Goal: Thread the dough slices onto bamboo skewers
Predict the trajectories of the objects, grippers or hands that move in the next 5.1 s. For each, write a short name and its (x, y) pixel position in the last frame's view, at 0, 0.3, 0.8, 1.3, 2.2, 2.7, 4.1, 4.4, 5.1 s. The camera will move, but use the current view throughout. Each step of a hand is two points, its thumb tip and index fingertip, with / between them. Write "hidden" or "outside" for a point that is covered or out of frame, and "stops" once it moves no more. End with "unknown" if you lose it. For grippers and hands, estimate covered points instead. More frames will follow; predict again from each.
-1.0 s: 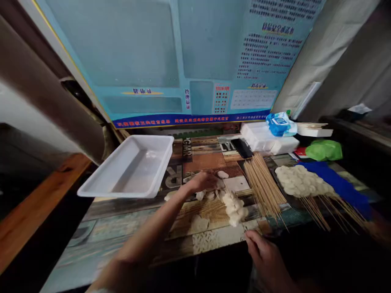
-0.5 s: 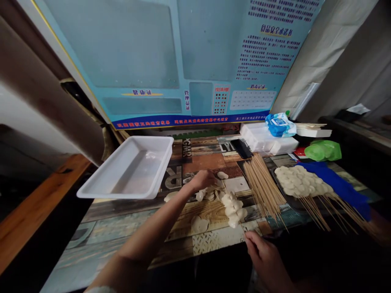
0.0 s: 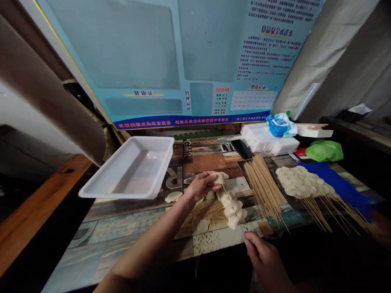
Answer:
bamboo skewer with dough slices: (233, 211) (233, 211) (234, 211) (233, 210) (234, 213) (301, 182) hidden hidden hidden
bamboo skewer: hidden hidden hidden hidden hidden hidden (264, 184) (229, 195) (225, 209)
pale dough slice: (218, 178) (221, 176) (221, 179) (221, 181) (223, 191) (292, 164) hidden hidden hidden
left hand: (218, 175)/(217, 175) (217, 176)/(217, 174) (220, 179)/(217, 176) (220, 183)/(217, 178) (229, 194)/(227, 193) (227, 191)/(225, 188) (213, 179)/(209, 180) (211, 177)/(211, 177) (206, 176)/(207, 175)
right hand: (249, 240)/(242, 243) (248, 240)/(242, 245) (251, 240)/(243, 242) (249, 238)/(243, 238) (248, 240)/(242, 247) (319, 200)/(314, 203) (269, 198)/(270, 198) (244, 224)/(238, 226) (243, 237)/(236, 239)

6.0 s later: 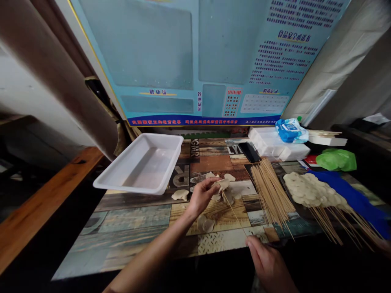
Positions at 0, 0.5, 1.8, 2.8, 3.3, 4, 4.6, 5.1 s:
bamboo skewer: (234, 212) (238, 211) (235, 215) hidden hidden (238, 221) (244, 214) (239, 215)
pale dough slice: (222, 186) (234, 210) (231, 212) hidden hidden (232, 214) (243, 210) (236, 211)
pale dough slice: hidden hidden (218, 181) (221, 185) (220, 185) (228, 200) (237, 199) (232, 199)
left hand: (222, 186)/(221, 180) (229, 201)/(228, 194) (218, 180)/(216, 178) (221, 187)/(219, 181) (217, 186)/(215, 178) (230, 204)/(226, 202) (220, 180)/(221, 180) (220, 177)/(218, 176)

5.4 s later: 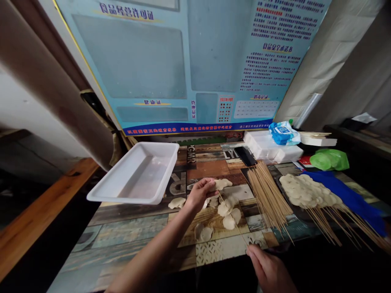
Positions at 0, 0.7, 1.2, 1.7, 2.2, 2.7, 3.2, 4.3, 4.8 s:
bamboo skewer: (235, 221) (236, 220) (236, 223) (241, 216) (237, 219) (234, 221) (235, 220) (232, 220) (232, 222)
pale dough slice: (232, 219) (234, 216) (233, 219) (239, 215) (236, 219) (232, 220) (235, 219) (230, 220) (229, 222)
pale dough slice: (226, 208) (228, 205) (228, 208) (236, 204) (231, 207) (227, 210) (229, 207) (225, 207) (225, 210)
pale dough slice: (219, 185) (223, 186) (225, 197) (232, 195) (227, 198) (223, 200) (224, 199) (221, 201) (221, 204)
pale dough slice: hidden hidden hidden (207, 197) (217, 188) (219, 185) (218, 187) (216, 192) (218, 195)
left hand: (216, 183)/(215, 182) (220, 188)/(218, 184) (225, 200)/(223, 197) (214, 192)/(213, 191) (215, 185)/(211, 184) (216, 185)/(212, 185) (219, 188)/(218, 186) (221, 195)/(221, 191) (224, 204)/(222, 195)

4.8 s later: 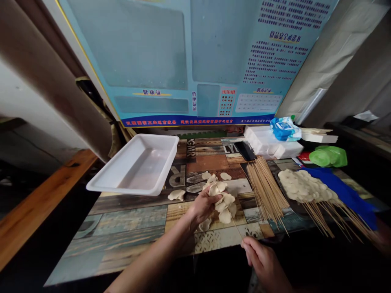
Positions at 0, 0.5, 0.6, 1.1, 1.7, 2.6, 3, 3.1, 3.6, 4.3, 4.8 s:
bamboo skewer: (230, 214) (232, 213) (232, 213) (231, 216) (230, 217) (232, 219) (258, 201) (286, 189) (307, 192) hidden hidden
pale dough slice: (228, 214) (230, 211) (229, 211) (229, 215) (227, 217) (231, 219) (258, 201) (285, 189) hidden hidden hidden
pale dough slice: (224, 203) (227, 198) (228, 198) (225, 203) (223, 205) (228, 206) (253, 192) (281, 181) hidden hidden hidden
pale dough slice: (221, 197) (222, 195) (222, 195) (221, 197) (219, 199) (222, 201) (250, 185) (277, 175) hidden hidden hidden
pale dough slice: (218, 188) (219, 187) (219, 188) (217, 189) (215, 191) (219, 193) (247, 178) (274, 169) hidden hidden hidden
left hand: (224, 196)/(222, 188) (227, 200)/(225, 192) (228, 201)/(226, 192) (225, 201)/(225, 197) (220, 194)/(220, 189) (230, 207)/(232, 208) (230, 203)/(233, 201) (229, 204)/(230, 201) (226, 209)/(225, 203) (227, 208)/(225, 202) (225, 213)/(222, 206)
right hand: (244, 243)/(244, 256) (246, 243)/(245, 254) (246, 243)/(245, 256) (245, 244)/(245, 258) (244, 244)/(245, 258) (246, 243)/(244, 258) (278, 226)/(271, 230) (303, 216)/(295, 218) (317, 206)/(322, 203) (312, 202)/(302, 204) unknown

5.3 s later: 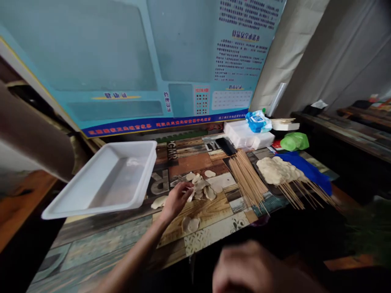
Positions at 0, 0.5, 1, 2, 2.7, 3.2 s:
bamboo skewer: hidden hidden (243, 177) (213, 203) stops
left hand: (191, 190)/(192, 188) (195, 182)/(195, 183) (196, 183)/(196, 179) (193, 180)/(190, 182) (198, 182)/(196, 178) (201, 184)/(200, 180)
right hand: outside (244, 188)/(247, 186) (242, 189)/(246, 190) (226, 224)/(224, 233) (226, 227)/(225, 237) (227, 225)/(223, 231)

